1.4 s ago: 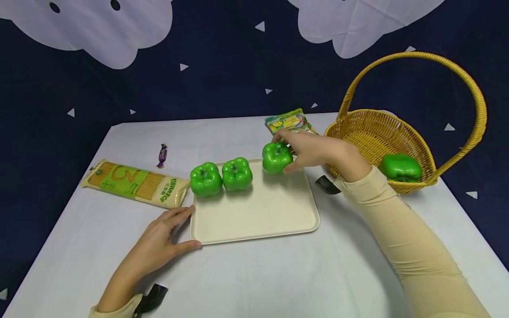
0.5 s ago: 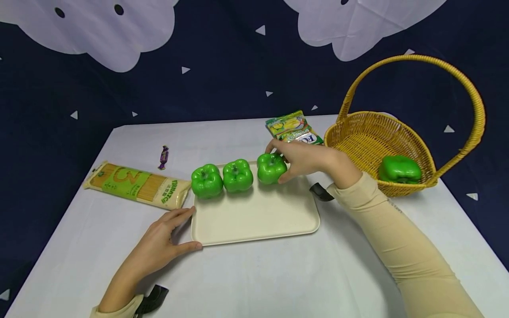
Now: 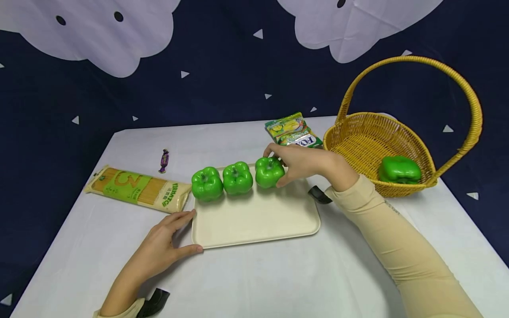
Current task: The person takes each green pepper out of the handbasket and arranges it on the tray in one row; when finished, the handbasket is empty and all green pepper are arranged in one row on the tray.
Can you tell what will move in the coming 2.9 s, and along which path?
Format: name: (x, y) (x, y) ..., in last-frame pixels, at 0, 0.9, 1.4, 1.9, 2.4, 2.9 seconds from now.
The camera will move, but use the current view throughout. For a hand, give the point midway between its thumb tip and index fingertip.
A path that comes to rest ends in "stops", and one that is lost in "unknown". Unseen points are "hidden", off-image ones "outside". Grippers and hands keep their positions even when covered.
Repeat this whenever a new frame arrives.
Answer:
right hand: (272, 173) (268, 173) (271, 170) (288, 160) (313, 151) (342, 146)

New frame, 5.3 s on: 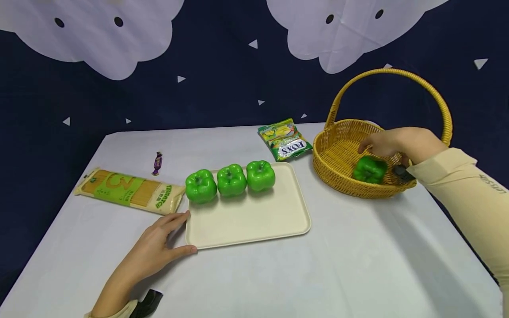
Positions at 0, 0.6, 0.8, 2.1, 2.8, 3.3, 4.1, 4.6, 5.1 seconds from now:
green bell pepper: (370, 170) (368, 171) (367, 171) (357, 165) (351, 159) (344, 149) (330, 142) (323, 138) (311, 139)
right hand: (368, 152) (372, 163) (371, 167) (365, 163) (356, 160) (348, 152) (334, 146) (328, 144) (317, 147)

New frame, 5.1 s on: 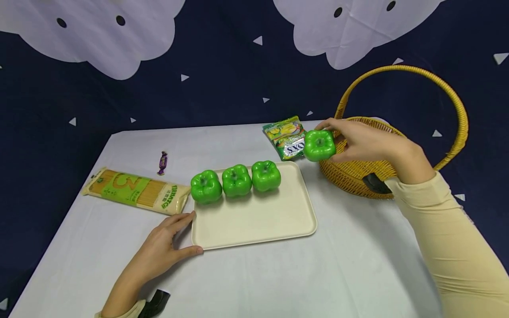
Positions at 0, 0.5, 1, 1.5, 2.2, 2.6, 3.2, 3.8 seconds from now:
green bell pepper: (319, 145) (310, 151) (304, 160) (298, 166) (295, 169) (296, 171) (296, 169) hidden
right hand: (324, 147) (315, 152) (309, 160) (303, 165) stops

